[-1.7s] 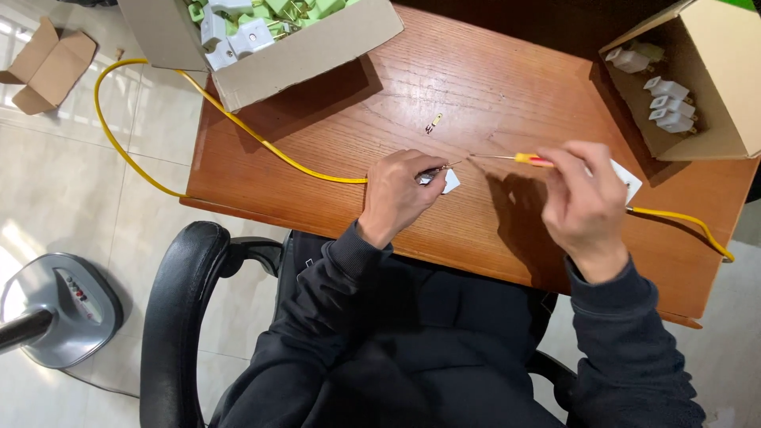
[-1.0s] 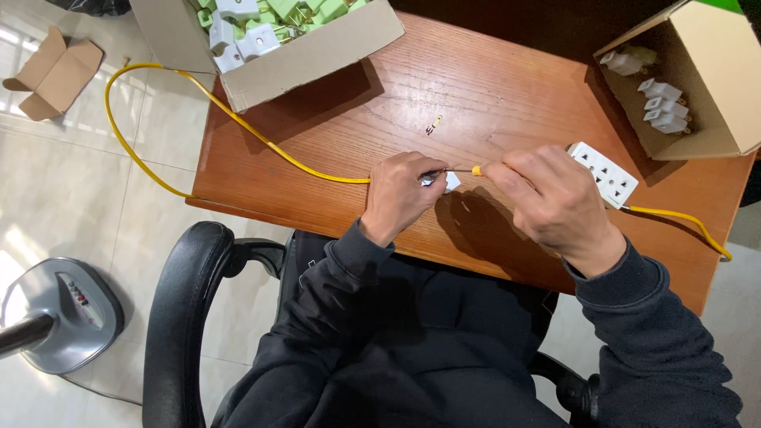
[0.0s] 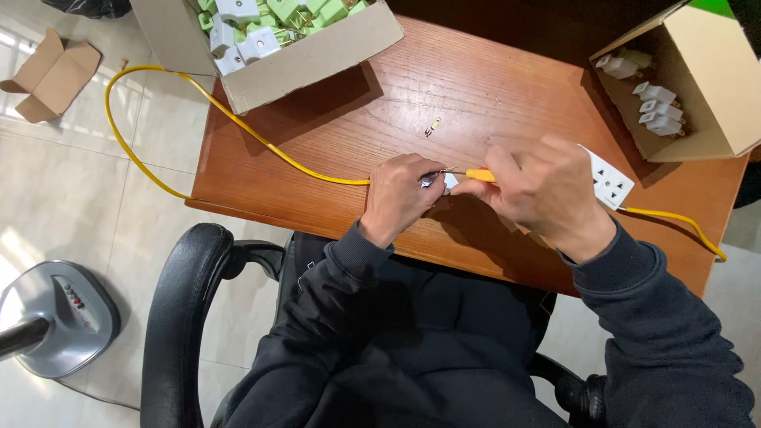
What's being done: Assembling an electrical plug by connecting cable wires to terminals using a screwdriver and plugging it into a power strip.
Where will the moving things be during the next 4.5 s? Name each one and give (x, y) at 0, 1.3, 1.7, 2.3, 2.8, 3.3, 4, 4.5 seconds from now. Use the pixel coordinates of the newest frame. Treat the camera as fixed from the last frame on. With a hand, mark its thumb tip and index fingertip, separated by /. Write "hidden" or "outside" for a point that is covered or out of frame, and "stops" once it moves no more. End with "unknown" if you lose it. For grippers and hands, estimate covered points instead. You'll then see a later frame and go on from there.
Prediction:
yellow and red screwdriver: (471, 174) (464, 174) (463, 171) (466, 171) (467, 168) (466, 171) (467, 177) (495, 155)
left hand: (444, 177)/(444, 172) (441, 176)/(443, 170) (445, 178)/(445, 170) (439, 177)/(442, 169) (438, 174)/(440, 169) (434, 174)/(439, 171) (426, 170)/(433, 167) (417, 150)/(415, 128)
right hand: (460, 185)/(501, 173) (453, 180)/(490, 169) (459, 174)/(482, 151) (461, 175)/(474, 154) (462, 175)/(499, 163) (458, 175)/(494, 169) (461, 188)/(506, 186) (496, 164)/(523, 169)

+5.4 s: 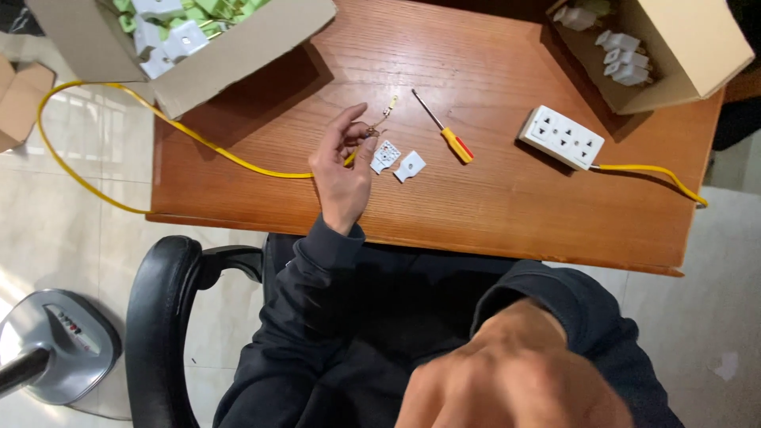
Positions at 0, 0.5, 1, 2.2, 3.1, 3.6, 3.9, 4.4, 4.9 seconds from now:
brass plug pin: (390, 106) (390, 106) (387, 109) (398, 137) (397, 139) (395, 143) stops
left hand: (371, 136)/(359, 104) (367, 136)/(355, 106) (365, 133)/(351, 104) (382, 143)/(371, 107) (391, 153)/(371, 104) (391, 152)/(371, 105) (389, 153)/(373, 108) stops
right hand: (441, 386)/(409, 379) (392, 269)/(381, 265) (397, 88)/(393, 99) (406, 130)/(407, 133) (403, 136)/(404, 130) (396, 143)/(397, 141) stops

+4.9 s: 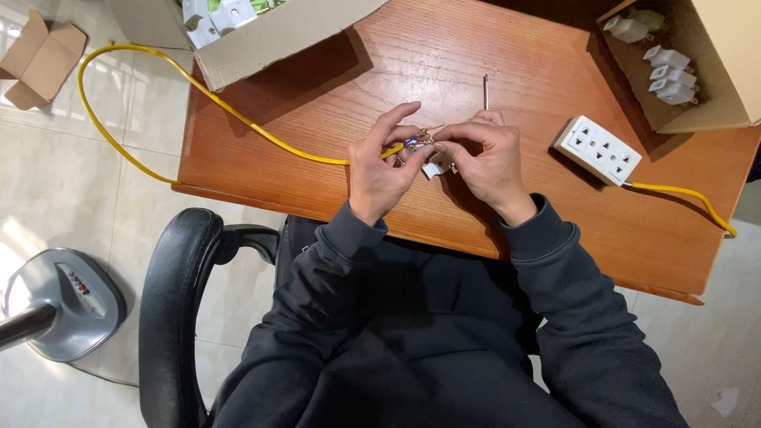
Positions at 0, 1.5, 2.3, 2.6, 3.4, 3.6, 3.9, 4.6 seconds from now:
yellow and red screwdriver: (486, 111) (473, 138) (460, 135) (464, 132) (474, 121) (466, 123) (465, 123) (475, 128)
left hand: (427, 148)/(415, 107) (428, 152)/(415, 109) (429, 154)/(424, 116) (431, 152)/(425, 118) (429, 151)/(422, 122) (431, 153)/(423, 122) (428, 150)/(423, 125) (427, 155)/(421, 130)
right hand: (432, 144)/(437, 141) (506, 122)/(492, 124) (464, 126)/(497, 120) (451, 148)/(508, 125) (454, 130)/(503, 113) (464, 127)/(488, 107) (463, 132)/(481, 106) (450, 143)/(496, 124)

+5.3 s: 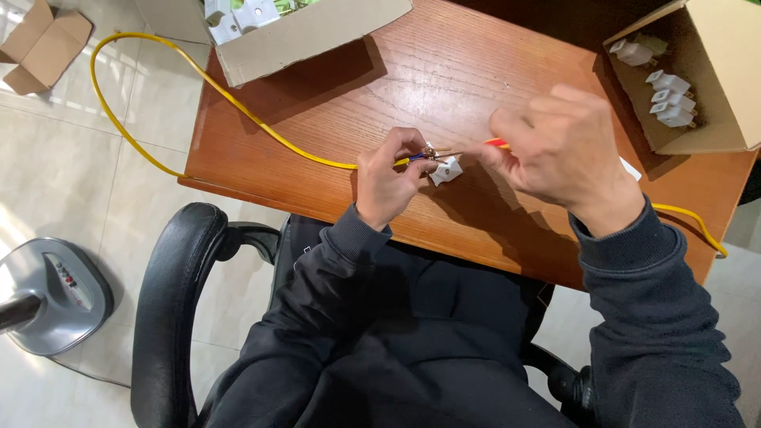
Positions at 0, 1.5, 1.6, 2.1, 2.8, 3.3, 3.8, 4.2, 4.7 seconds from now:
yellow and red screwdriver: (489, 144) (470, 145) (470, 141) (466, 137) (469, 137) (467, 140) (512, 95) (482, 121) (474, 122)
left hand: (436, 158)/(422, 146) (429, 158)/(414, 156) (430, 158)/(414, 157) (426, 160)/(409, 163) (427, 157)/(407, 162) (422, 157)/(405, 163) (428, 151)/(409, 151) (431, 152)/(411, 151) (430, 154)/(421, 145)
right hand: (473, 155)/(517, 148) (473, 141)/(486, 137) (464, 140)/(488, 130) (463, 137)/(484, 124) (474, 137)/(489, 121) (466, 143)/(508, 143) (527, 94)/(548, 107) (486, 139)/(496, 124) (446, 164)/(450, 155)

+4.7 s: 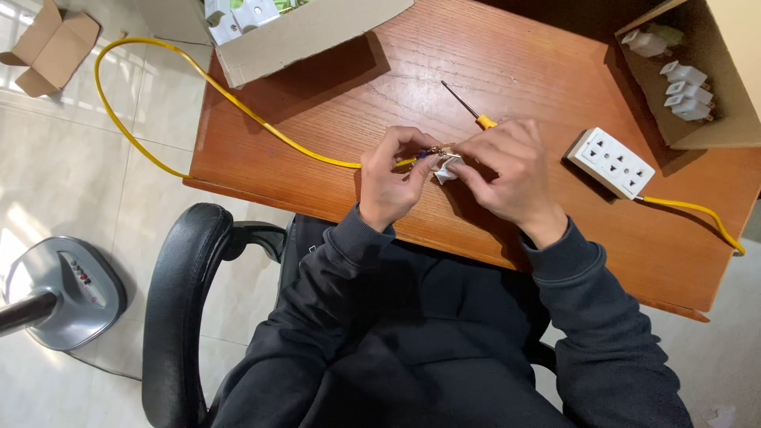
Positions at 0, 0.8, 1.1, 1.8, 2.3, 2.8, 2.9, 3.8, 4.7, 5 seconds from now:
white plug base half: (438, 160) (432, 154) (435, 156) (437, 151) (433, 153) (427, 152) (427, 152) (425, 154) (425, 160) (421, 160)
left hand: (436, 153)/(426, 144) (441, 150)/(435, 135) (430, 151)/(429, 146) (435, 161)/(429, 150) (436, 162)/(435, 144) (434, 161)/(427, 147) (432, 163)/(430, 148) (431, 165)/(434, 166) (430, 165)/(428, 150) (432, 169)/(427, 151)
right hand: (452, 163)/(455, 153) (456, 153)/(462, 159) (445, 159)/(453, 164) (464, 136)/(457, 152) (463, 146)/(460, 160) (448, 145)/(450, 158) (447, 150)/(448, 162) (449, 143)/(445, 155) (448, 150)/(449, 162) (433, 159)/(444, 153)

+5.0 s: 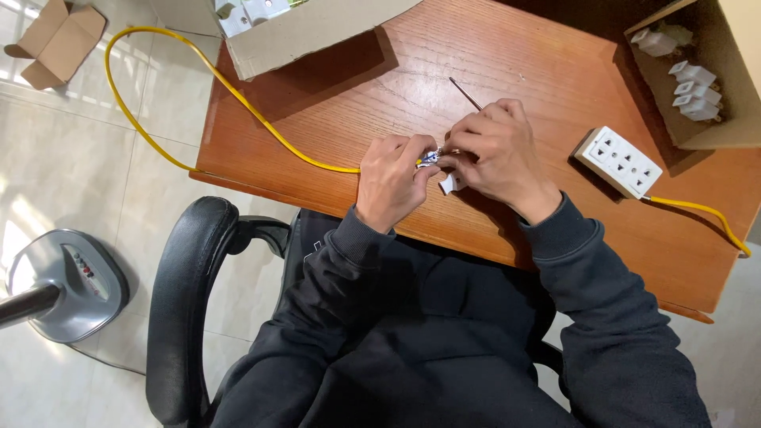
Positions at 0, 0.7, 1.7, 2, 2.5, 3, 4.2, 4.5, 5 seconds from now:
white plug cover half: (451, 183) (451, 183) (437, 181) (433, 180) (455, 186) (438, 177) (442, 160) (437, 164) (432, 162)
left hand: (438, 166)/(434, 149) (426, 157)/(428, 158) (464, 190)/(458, 186) (421, 180)/(419, 174) (469, 194)/(449, 168) (427, 185)/(430, 173) (420, 167)/(430, 163) (424, 170)/(425, 167) (421, 171)/(417, 166)
right hand: (440, 157)/(451, 151) (435, 159)/(442, 158) (437, 158)/(444, 157) (434, 160)/(440, 157) (438, 158)/(442, 156) (439, 157)/(441, 157) (442, 172)/(438, 146) (435, 177)/(437, 154) (432, 177)/(437, 155)

